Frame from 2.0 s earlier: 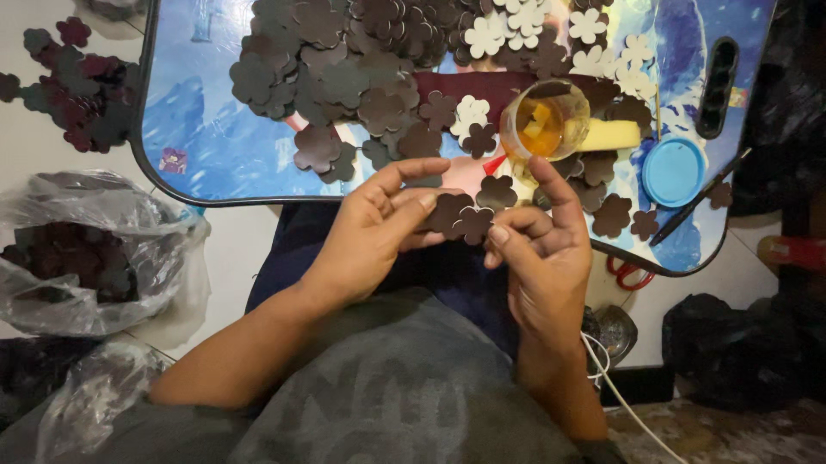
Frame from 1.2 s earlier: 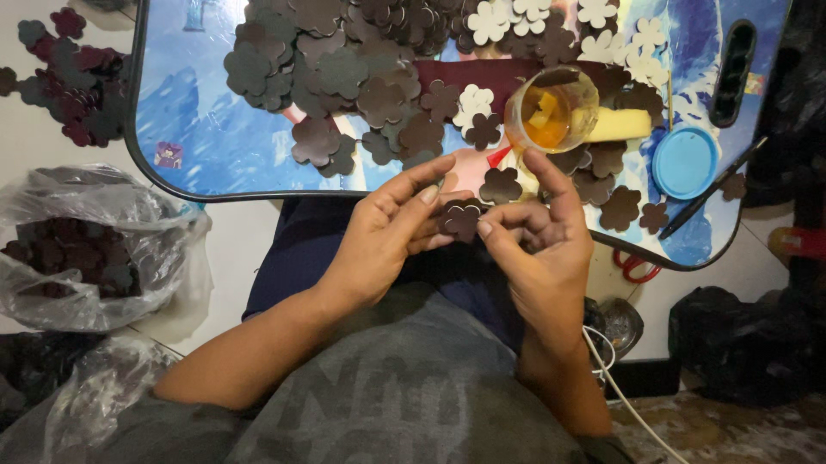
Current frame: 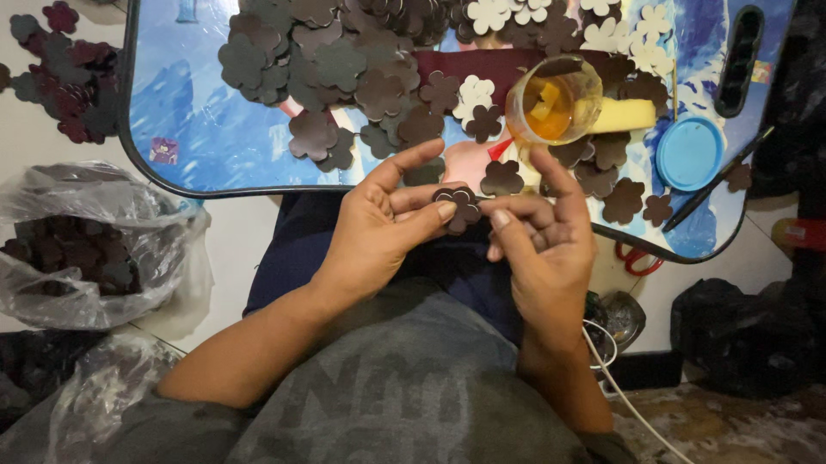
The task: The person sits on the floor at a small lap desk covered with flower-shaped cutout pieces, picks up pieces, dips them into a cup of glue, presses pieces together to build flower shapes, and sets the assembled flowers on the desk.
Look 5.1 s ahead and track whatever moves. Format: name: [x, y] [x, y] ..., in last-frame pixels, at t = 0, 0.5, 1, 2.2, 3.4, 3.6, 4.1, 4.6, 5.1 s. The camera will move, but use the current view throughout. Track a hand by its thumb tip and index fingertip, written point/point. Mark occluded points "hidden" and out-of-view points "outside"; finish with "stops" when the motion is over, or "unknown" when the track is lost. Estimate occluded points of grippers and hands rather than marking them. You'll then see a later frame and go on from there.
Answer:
small brown flower cutout with white back: [484, 122] [484, 122] [484, 122] [484, 122] [484, 122] [484, 122] [431, 127] [466, 141] [483, 181]
left hand: [446, 210]/[439, 145] [448, 210]/[442, 148] [449, 209]/[446, 151] [451, 214]/[439, 144] [480, 127]/[500, 90] [471, 133]/[493, 101] [459, 120]/[451, 110] [459, 136]/[456, 87] [474, 191]/[455, 94]
right hand: [500, 215]/[538, 153] [479, 223]/[530, 151] [481, 220]/[528, 153] [517, 214]/[550, 158] [520, 130]/[565, 100] [517, 127]/[562, 98] [518, 168]/[568, 139] [508, 224]/[529, 210] [532, 241]/[536, 210]

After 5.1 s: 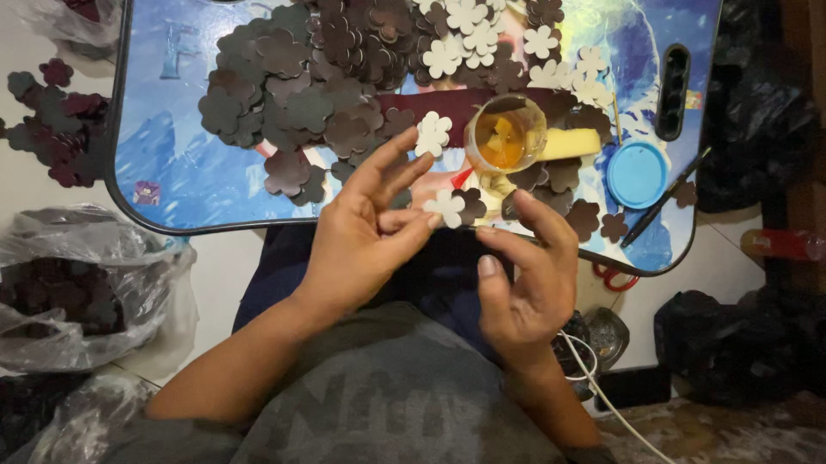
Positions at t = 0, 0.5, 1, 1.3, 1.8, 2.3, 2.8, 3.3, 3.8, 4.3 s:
small brown flower cutout with white back: [445, 208] [452, 222] [451, 221] [446, 230] [444, 261] [434, 257] [431, 257] [464, 254] [446, 247] [438, 243]
large brown flower cutout: [399, 200] [399, 200] [399, 200] [399, 200] [399, 200] [399, 200] [403, 211] [433, 238] [441, 243] [441, 240]
left hand: [432, 218]/[410, 132] [433, 225]/[410, 140] [425, 220]/[404, 142] [430, 223]/[411, 147] [427, 250]/[438, 191] [364, 217]/[356, 206] [388, 235]/[380, 220] [400, 228]/[422, 200] stops
right hand: [487, 260]/[487, 233] [467, 249]/[453, 224] [465, 253]/[445, 227] [488, 251]/[478, 229] [458, 264]/[506, 222] [447, 264]/[485, 218] [445, 263]/[476, 218] [481, 256]/[519, 199] [464, 246]/[502, 187] [459, 244]/[501, 189]

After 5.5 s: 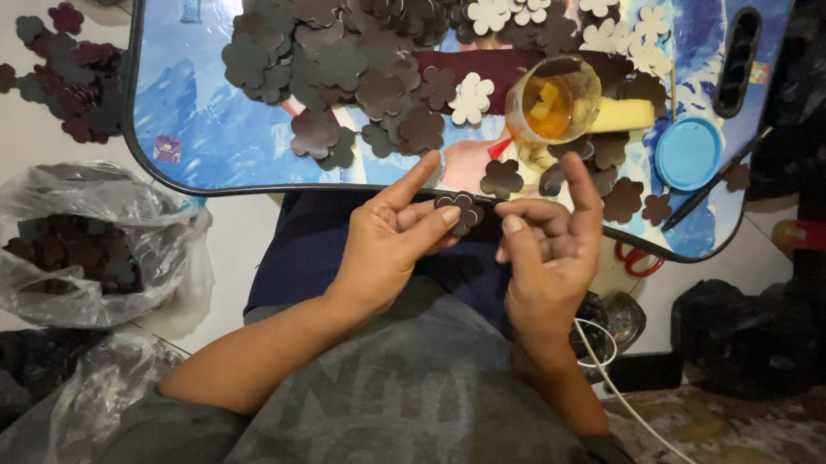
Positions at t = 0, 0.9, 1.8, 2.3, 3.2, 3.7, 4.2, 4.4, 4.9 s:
small brown flower cutout with white back: [438, 86] [438, 86] [433, 89] [431, 90] [475, 166] [469, 176] [486, 189] stops
left hand: [448, 215]/[435, 155] [453, 234]/[431, 155] [456, 83]/[452, 36] [444, 84]/[439, 66] [447, 163]/[457, 112] [454, 157]/[421, 69] [468, 192]/[437, 90] [467, 194]/[438, 97] [465, 191]/[433, 98]
right hand: [512, 220]/[574, 161] [477, 230]/[527, 159] [536, 154]/[581, 113] [518, 129]/[556, 100] [520, 248]/[528, 210] [566, 229]/[569, 192] [516, 221]/[505, 197] [504, 220]/[493, 191] [500, 229]/[488, 199]

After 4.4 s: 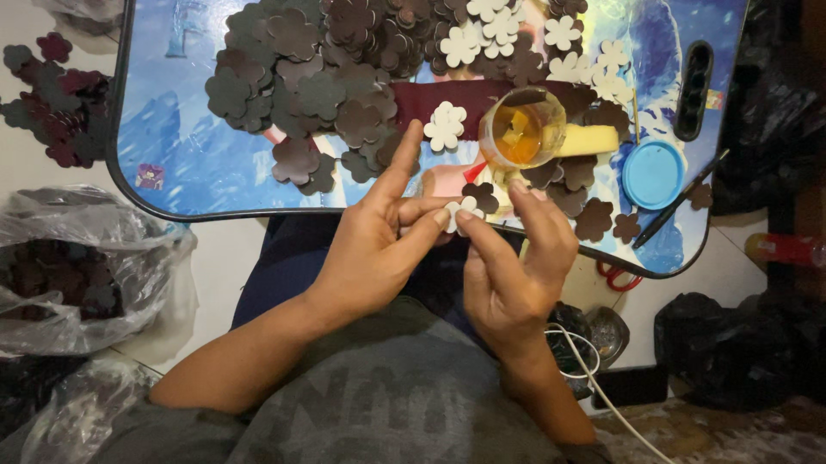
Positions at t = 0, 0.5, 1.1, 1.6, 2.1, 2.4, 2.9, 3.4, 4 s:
small brown flower cutout with white back: [462, 214] [459, 216] [457, 241] [437, 259] [451, 244] [452, 246] [435, 251] [388, 232] [396, 217]
large brown flower cutout: [296, 161] [296, 161] [296, 161] [296, 161] [290, 164] [287, 166] [281, 169] [339, 189] [356, 183]
large dark gray-brown flower cutout: [316, 175] [316, 175] [316, 175] [316, 175] [316, 175] [316, 175] [316, 175] [360, 193] [350, 186]
left hand: [441, 217]/[412, 126] [439, 214]/[408, 127] [436, 233]/[425, 154] [420, 250]/[435, 201] [360, 164]/[354, 151] [308, 149]/[309, 125] [295, 164]/[277, 147] [352, 181]/[349, 168] [332, 176]/[336, 128]
right hand: [478, 242]/[465, 215] [475, 250]/[461, 222] [477, 244]/[495, 209] [459, 266]/[477, 247] [464, 256]/[488, 218] [464, 257]/[487, 219] [448, 258]/[467, 225] [403, 236]/[401, 193] [412, 227]/[465, 144]

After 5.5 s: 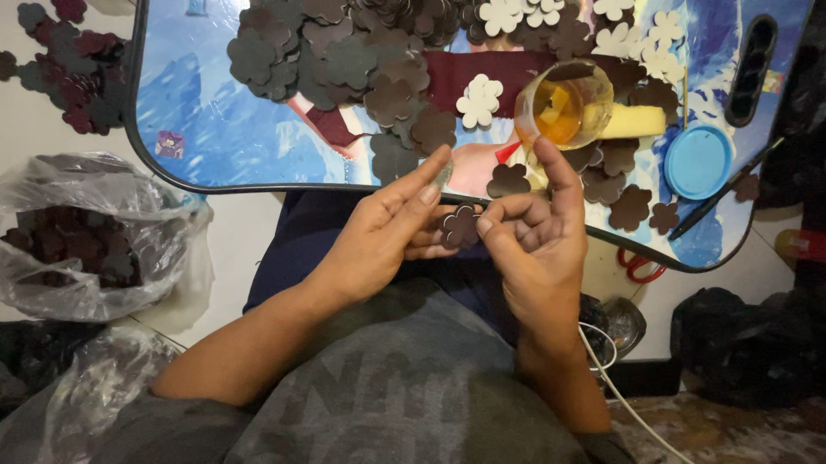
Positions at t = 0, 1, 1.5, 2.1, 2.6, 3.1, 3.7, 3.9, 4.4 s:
large brown flower cutout: [454, 224] [455, 224] [454, 219] [468, 217] [468, 219] [467, 220] [464, 221] [464, 222] [472, 224]
left hand: [427, 193]/[443, 153] [426, 191]/[435, 149] [446, 219]/[428, 140] [454, 221]/[422, 129] [455, 225]/[423, 128] [450, 226]/[418, 127] [448, 226]/[419, 125] [449, 227]/[424, 125] [458, 246]/[430, 133]
right hand: [489, 221]/[543, 145] [479, 219]/[545, 146] [507, 220]/[578, 150] [481, 229]/[545, 152] [480, 230]/[539, 154] [476, 233]/[546, 153] [482, 230]/[519, 155] [482, 230]/[515, 155] [492, 233]/[538, 157]

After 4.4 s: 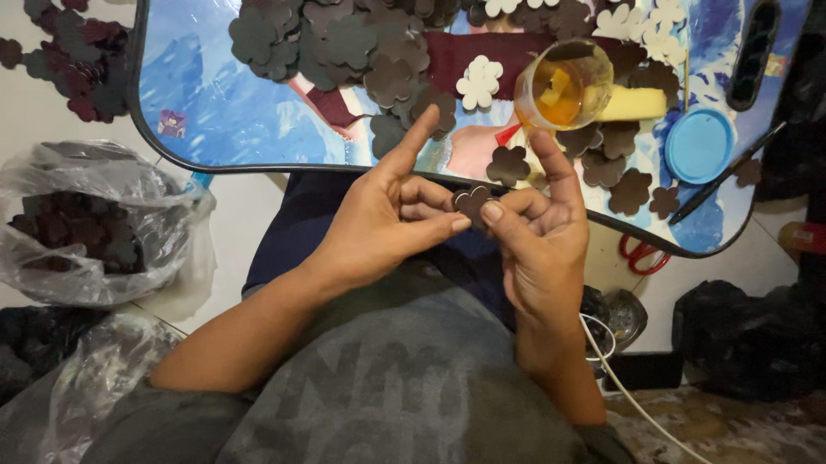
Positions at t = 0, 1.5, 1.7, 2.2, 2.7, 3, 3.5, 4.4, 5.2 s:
small white flower cutout: [476, 89] [481, 82] [481, 81] [475, 108] [494, 186] [490, 187] [488, 197] [473, 224] [453, 224]
left hand: [457, 224]/[429, 112] [484, 108]/[485, 74] [474, 94]/[478, 77] [461, 116]/[462, 72] [474, 188]/[469, 104] [468, 185]/[459, 96] [467, 191]/[459, 103] [401, 168]/[391, 144] [378, 122]/[390, 99]
right hand: [490, 212]/[538, 138] [526, 114]/[569, 90] [538, 134]/[584, 110] [506, 184]/[538, 169] [521, 222]/[509, 189] [513, 219]/[501, 188] [547, 208]/[550, 167] [490, 230]/[514, 177] [472, 229]/[491, 170]

